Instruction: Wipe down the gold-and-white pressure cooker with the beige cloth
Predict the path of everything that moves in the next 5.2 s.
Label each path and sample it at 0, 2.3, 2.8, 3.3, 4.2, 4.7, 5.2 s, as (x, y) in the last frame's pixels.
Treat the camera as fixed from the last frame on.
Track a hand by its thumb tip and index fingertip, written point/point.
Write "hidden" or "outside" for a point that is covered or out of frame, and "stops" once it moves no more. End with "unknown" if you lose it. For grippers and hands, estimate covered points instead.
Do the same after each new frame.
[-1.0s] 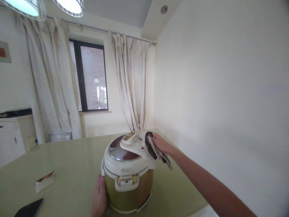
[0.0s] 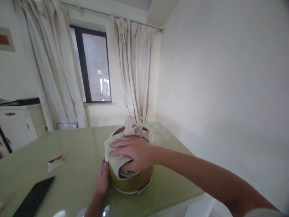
beige cloth: (124, 151) (148, 143) (150, 134) (150, 129) (152, 147) (142, 151) (150, 135)
right hand: (119, 176)/(108, 162) (133, 137)/(136, 128) (140, 127)/(143, 123) (144, 125)/(144, 122) (151, 149)/(151, 133) (133, 140)/(136, 131) (144, 126)/(142, 126)

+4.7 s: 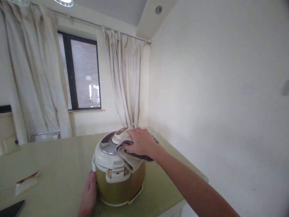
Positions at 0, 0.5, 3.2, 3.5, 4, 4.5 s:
beige cloth: (133, 154) (140, 138) (139, 133) (120, 126) stops
left hand: (93, 172)/(96, 169) (94, 172)/(99, 168) (93, 164)/(87, 155) (98, 138)/(96, 129) (122, 118)/(126, 126) (126, 124)/(121, 127)
right hand: (123, 144)/(126, 135) (134, 129)/(133, 130) (128, 130)/(129, 128) (122, 129)/(118, 129) (125, 128)/(121, 120) (130, 138)/(131, 131)

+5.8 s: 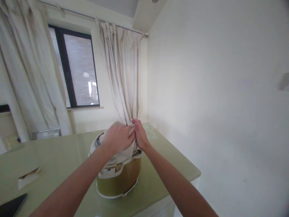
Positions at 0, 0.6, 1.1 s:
beige cloth: hidden (96, 143) (123, 145)
right hand: (136, 123)/(132, 120) (121, 134)/(120, 128) (129, 128)/(123, 127)

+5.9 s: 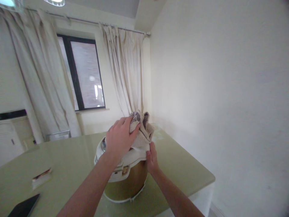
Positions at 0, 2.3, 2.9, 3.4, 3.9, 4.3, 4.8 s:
beige cloth: (139, 133) (107, 135) (111, 131) (105, 136) (122, 155) (130, 157) (105, 135)
left hand: (140, 126)/(134, 124) (110, 133)/(111, 126) (121, 124)/(119, 128) (111, 129)/(112, 132) (123, 154)/(120, 146) (136, 160)/(135, 148) (108, 130)/(105, 127)
right hand: (147, 151)/(145, 140) (117, 136)/(118, 129) (118, 131)/(116, 129) (118, 132)/(118, 128) (120, 129)/(117, 129) (120, 127)/(118, 129) (127, 120)/(122, 120)

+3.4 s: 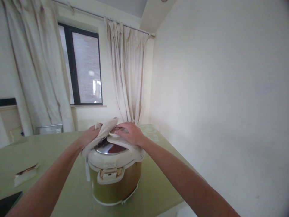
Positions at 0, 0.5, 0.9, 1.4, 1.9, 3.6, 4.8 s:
beige cloth: (100, 134) (116, 157) (125, 159) (100, 133) (120, 121) (137, 129) (127, 125)
left hand: (107, 128)/(108, 131) (118, 155)/(115, 147) (132, 162)/(131, 150) (104, 128)/(101, 125) (123, 124)/(121, 123) (119, 117)/(123, 127) (119, 119)/(124, 127)
right hand: (114, 132)/(115, 128) (116, 128)/(114, 128) (117, 127)/(115, 128) (125, 120)/(119, 120) (127, 119)/(118, 121) (130, 128)/(131, 126) (125, 127)/(128, 127)

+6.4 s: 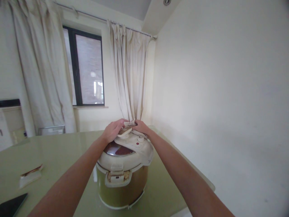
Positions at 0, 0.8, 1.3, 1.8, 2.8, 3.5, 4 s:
beige cloth: (131, 124) (140, 131) (147, 137) (135, 128) (141, 131) (117, 145) (109, 132)
left hand: (124, 120)/(129, 123) (123, 120)/(127, 125) (123, 120)/(125, 130) (126, 124)/(127, 130) (125, 122)/(126, 129) (107, 113)/(119, 123) unknown

